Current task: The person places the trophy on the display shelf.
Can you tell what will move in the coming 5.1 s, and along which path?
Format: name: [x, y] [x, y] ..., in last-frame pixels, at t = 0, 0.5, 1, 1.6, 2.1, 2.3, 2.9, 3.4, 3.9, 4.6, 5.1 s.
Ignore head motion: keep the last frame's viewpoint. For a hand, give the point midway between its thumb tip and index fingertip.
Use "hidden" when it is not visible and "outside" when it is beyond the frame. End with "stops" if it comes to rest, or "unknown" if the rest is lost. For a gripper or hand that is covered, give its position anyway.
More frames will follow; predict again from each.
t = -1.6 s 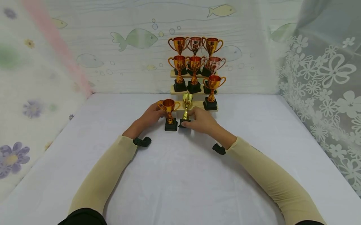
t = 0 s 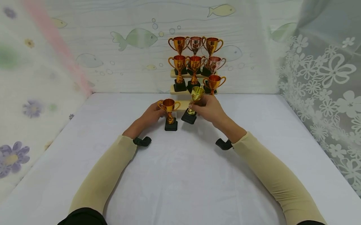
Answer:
small yellow-gold trophy with black base: [193, 105] [197, 98] [196, 96] [195, 92] [194, 91] stops
right hand: [189, 105] [194, 98] [193, 96] [192, 93] [191, 92] [190, 93] [190, 96] [184, 105] [174, 115] [163, 116] [161, 114]

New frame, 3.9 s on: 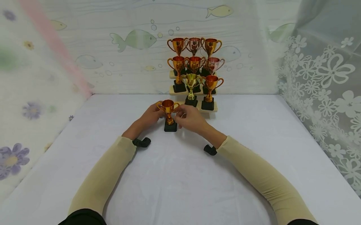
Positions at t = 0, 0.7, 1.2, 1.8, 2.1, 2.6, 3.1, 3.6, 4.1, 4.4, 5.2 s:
small orange-bronze trophy with black base: [169, 116] [166, 116] [164, 116] [165, 107] [168, 101] [173, 97] [176, 95] stops
right hand: [173, 116] [163, 117] [161, 115] [162, 108] [165, 101] [170, 97] [174, 94] [174, 94] [174, 96] [175, 97] [187, 111]

